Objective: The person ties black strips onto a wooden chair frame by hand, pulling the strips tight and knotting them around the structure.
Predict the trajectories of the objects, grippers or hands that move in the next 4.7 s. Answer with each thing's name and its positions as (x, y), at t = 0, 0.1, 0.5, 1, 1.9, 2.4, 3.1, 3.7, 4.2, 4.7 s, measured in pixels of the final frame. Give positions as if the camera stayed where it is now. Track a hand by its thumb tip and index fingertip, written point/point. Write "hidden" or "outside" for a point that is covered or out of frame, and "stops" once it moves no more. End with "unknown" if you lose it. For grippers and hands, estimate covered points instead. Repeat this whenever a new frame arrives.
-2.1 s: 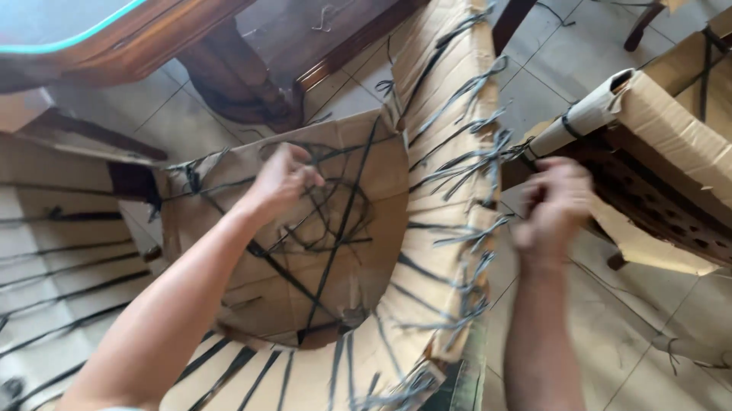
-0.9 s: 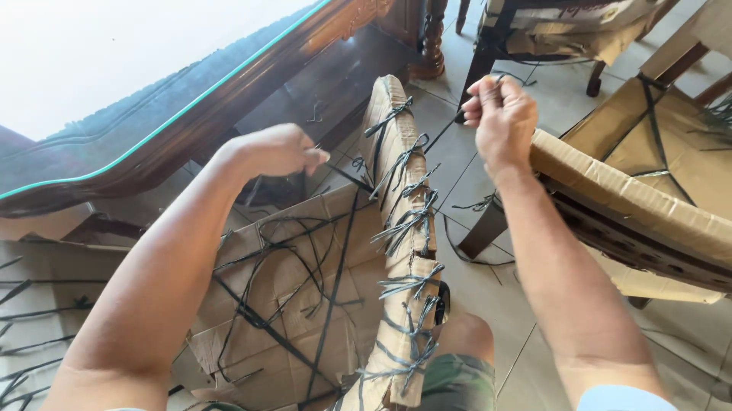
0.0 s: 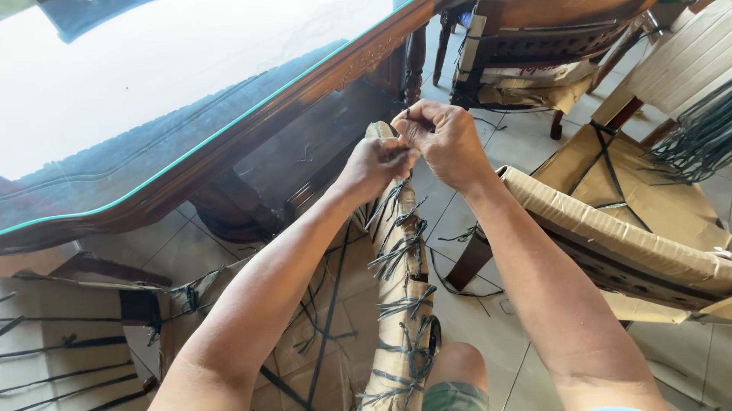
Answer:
black plastic tying strip: (405, 143) (402, 146) (393, 141) (396, 154) (379, 166) (386, 175) (395, 166) (403, 158) (397, 162) (398, 173)
left hand: (411, 160)/(414, 156) (407, 149)/(412, 151) (398, 144)/(402, 152) (389, 145)/(392, 158) (367, 155)/(366, 151) (384, 178)/(376, 178) (365, 146)/(373, 150) (406, 170)/(403, 167) (398, 156)/(391, 162) (389, 166)/(379, 156)
right hand: (398, 121)/(396, 125) (402, 118)/(398, 115) (409, 133)/(397, 138) (419, 137)/(409, 145) (389, 163)/(389, 178) (388, 166)/(389, 172) (422, 161)/(424, 174) (420, 144)/(406, 141) (432, 158)/(427, 156) (421, 185)/(419, 171)

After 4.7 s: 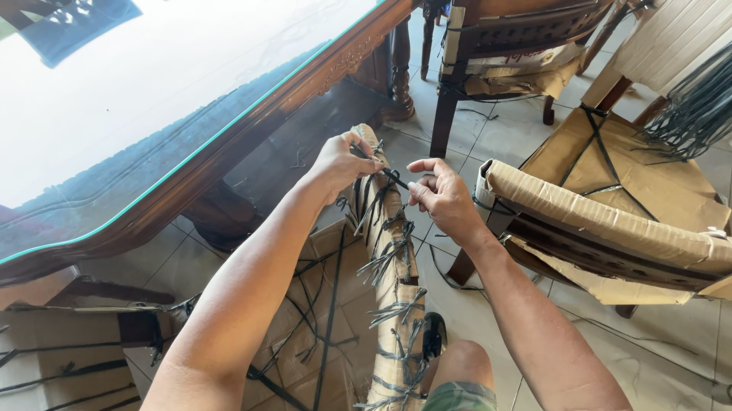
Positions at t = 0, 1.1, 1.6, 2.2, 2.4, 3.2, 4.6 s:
black plastic tying strip: (388, 172) (385, 166) (381, 164) (337, 167) stops
left hand: (380, 166)/(369, 156) (401, 168)/(400, 169) (375, 183)/(372, 153) (285, 291)/(283, 271) (267, 298)/(265, 282) (282, 306)/(277, 294) (277, 312)/(271, 303)
right hand: (412, 183)/(410, 168) (411, 167)/(390, 164) (416, 164)/(409, 157) (330, 199)/(318, 198) (343, 210)/(334, 212) (369, 216)/(365, 222) (376, 219)/(373, 224)

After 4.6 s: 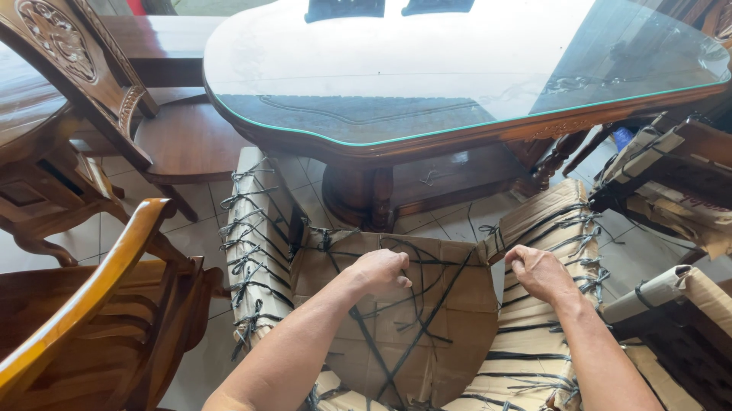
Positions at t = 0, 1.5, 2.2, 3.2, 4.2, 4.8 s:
left hand: (408, 284)/(399, 275) (443, 259)/(440, 268) (440, 262)/(431, 266) (441, 254)/(442, 253) (442, 241)/(442, 248) (461, 260)/(458, 262)
right hand: (518, 262)/(507, 264) (423, 296)/(420, 294) (422, 296)/(404, 288) (420, 284)/(410, 278) (417, 277)/(417, 272) (418, 292)/(414, 242)

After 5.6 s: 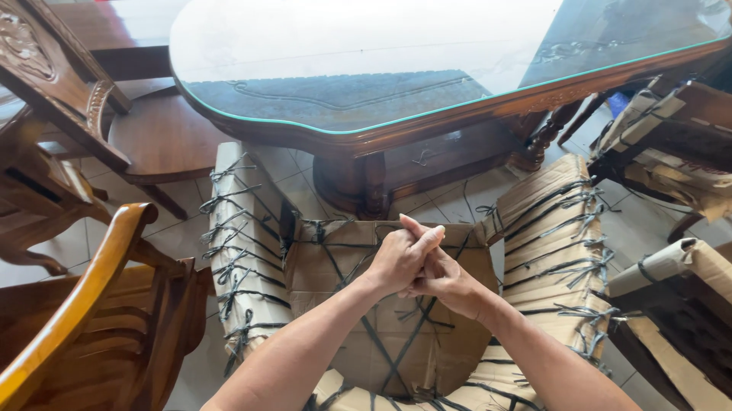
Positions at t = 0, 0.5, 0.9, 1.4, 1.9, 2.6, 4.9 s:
left hand: (447, 232)/(440, 255) (446, 241)/(424, 278) (443, 248)/(421, 288) (446, 250)/(423, 286) (446, 250)/(427, 289) (424, 234)/(403, 238) (362, 178)/(353, 189)
right hand: (406, 282)/(400, 219) (407, 292)/(407, 255) (417, 293)/(411, 234) (431, 299)/(418, 238) (428, 299)/(417, 238) (418, 257)/(421, 249) unknown

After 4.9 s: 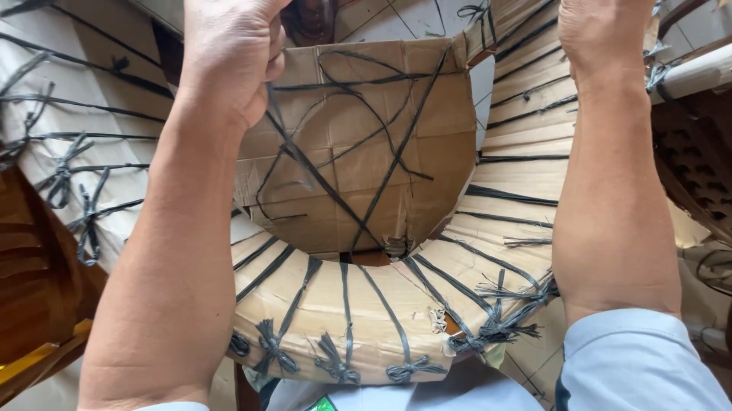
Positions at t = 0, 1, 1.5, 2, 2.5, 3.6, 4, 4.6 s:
black plastic tying strip: hidden outside outside (504, 55) (431, 181) (456, 180) (447, 184) (591, 211)
left hand: outside/(275, 2) outside outside (431, 92)/(427, 95) (410, 168)/(406, 171) (448, 172)/(446, 171) (438, 180)/(432, 178) (527, 126)/(503, 138)

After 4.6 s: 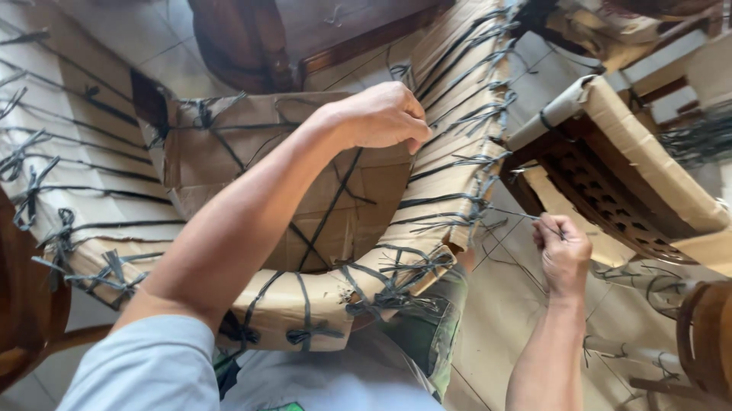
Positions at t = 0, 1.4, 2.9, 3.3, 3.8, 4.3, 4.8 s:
black plastic tying strip: (494, 209) (515, 169) (490, 181) (486, 182) (510, 184) stops
left hand: (422, 139)/(410, 149) (510, 172)/(508, 172) (491, 168)/(490, 179) (482, 158)/(483, 172) (513, 169)/(496, 175) (492, 191)/(482, 199) (495, 184)/(481, 202)
right hand: (542, 220)/(538, 219) (538, 156)/(525, 165) (495, 183)/(496, 177) (496, 184)/(496, 187) (512, 185)/(504, 195) (511, 187)/(504, 194) (529, 192)/(521, 200)

